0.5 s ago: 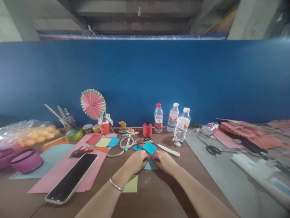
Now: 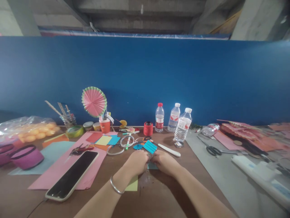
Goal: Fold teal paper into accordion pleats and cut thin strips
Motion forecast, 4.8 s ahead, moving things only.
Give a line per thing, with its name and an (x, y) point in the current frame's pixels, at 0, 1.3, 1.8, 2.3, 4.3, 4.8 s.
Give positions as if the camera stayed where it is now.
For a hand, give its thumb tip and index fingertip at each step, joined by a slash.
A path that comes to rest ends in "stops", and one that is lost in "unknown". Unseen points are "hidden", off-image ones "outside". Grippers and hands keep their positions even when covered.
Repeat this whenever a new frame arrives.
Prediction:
light teal paper sheet: (152, 165) (152, 161) (153, 162) (153, 161) hidden (142, 160)
white-handled knife: (167, 150) (167, 150) (167, 150) (167, 150) (164, 142) (158, 150)
right hand: (156, 162)/(151, 164) (161, 159)/(160, 160) (159, 160)/(156, 162) (157, 159)/(157, 159) (167, 145)/(165, 143) (162, 152)/(157, 149)

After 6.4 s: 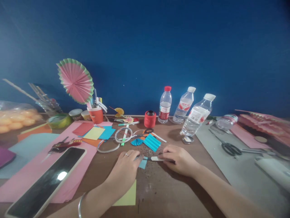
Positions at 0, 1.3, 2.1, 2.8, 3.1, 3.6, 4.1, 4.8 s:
light teal paper sheet: (142, 163) (146, 165) (146, 164) (146, 165) (146, 165) (148, 167) (152, 172) (150, 171)
white-handled knife: (156, 159) (160, 159) (160, 158) (162, 159) (161, 159) (163, 161) stops
left hand: (133, 164)/(145, 157) (145, 175)/(150, 160) (144, 173)/(150, 159) (147, 182)/(155, 167) (147, 182)/(156, 166) (148, 186)/(158, 171) (151, 194)/(158, 168) (152, 196)/(158, 170)
right hand: (166, 160)/(160, 159) (170, 161)/(164, 162) (170, 160)/(163, 161) (171, 160)/(166, 161) (170, 160)/(165, 161) (174, 161)/(167, 162) (176, 163)/(168, 163) (174, 163)/(168, 163)

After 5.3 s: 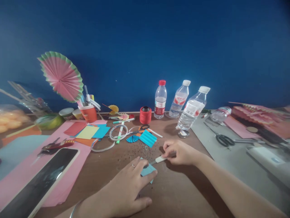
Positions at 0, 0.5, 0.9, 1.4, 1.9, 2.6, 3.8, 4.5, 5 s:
white-handled knife: (160, 159) (160, 158) (158, 158) (159, 158) (158, 157) (156, 156) (159, 130) (172, 137) (172, 137)
left hand: (148, 202)/(156, 173) (147, 210)/(156, 173) (146, 212)/(156, 173) (148, 215)/(154, 174) (148, 216)/(153, 174) (149, 215)/(155, 174) stops
right hand: (171, 158)/(164, 159) (170, 158)/(166, 160) (169, 158)/(164, 159) (170, 158)/(164, 159) (169, 157)/(163, 158) (167, 157)/(160, 157) (169, 138)/(166, 135) (157, 161)/(155, 161) (157, 164)/(156, 165)

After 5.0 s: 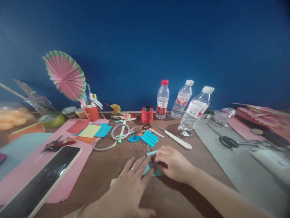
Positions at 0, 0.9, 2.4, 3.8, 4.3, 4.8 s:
light teal paper sheet: (153, 170) (153, 172) (153, 169) (142, 163) stops
white-handled knife: (174, 137) (174, 137) (169, 134) (162, 158) stops
left hand: (152, 216)/(156, 168) (157, 216)/(151, 167) (156, 217)/(153, 169) (134, 157)/(138, 160) (137, 164)/(145, 156) (135, 165)/(146, 158)
right hand: (159, 164)/(158, 165) (160, 167)/(158, 168) (171, 149)/(169, 148) (175, 158)/(167, 158) (172, 158)/(164, 155) (173, 158)/(164, 156)

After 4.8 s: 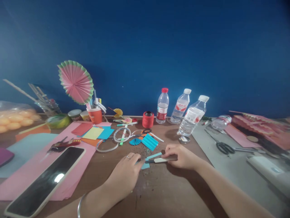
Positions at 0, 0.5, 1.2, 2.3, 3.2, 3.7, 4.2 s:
light teal paper sheet: (144, 165) (143, 168) (145, 170) (147, 170) stops
left hand: (136, 167)/(146, 161) (134, 169)/(146, 160) (136, 171)/(149, 165) (138, 174)/(148, 167) (138, 174)/(148, 168) (147, 187)/(157, 171) (151, 206)/(157, 171)
right hand: (172, 161)/(163, 159) (172, 162)/(164, 161) (176, 168)/(166, 166) (172, 164)/(165, 162) (168, 160)/(164, 163) (173, 162)/(169, 164) (172, 162)/(168, 162)

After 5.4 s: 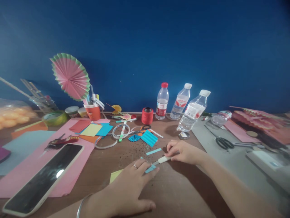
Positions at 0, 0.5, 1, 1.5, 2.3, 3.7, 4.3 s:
white-handled knife: (163, 159) (163, 159) (162, 158) (160, 158) (161, 159) (158, 157) (154, 150)
left hand: (155, 212)/(160, 169) (155, 216)/(156, 169) outside/(157, 169) outside/(158, 170) outside/(161, 175) outside/(162, 175) outside/(161, 175)
right hand: (172, 159)/(167, 158) (171, 159)/(167, 158) (171, 159)/(166, 158) (168, 158)/(164, 158) (169, 159)/(166, 159) (166, 157)/(161, 157) (164, 150)/(158, 148)

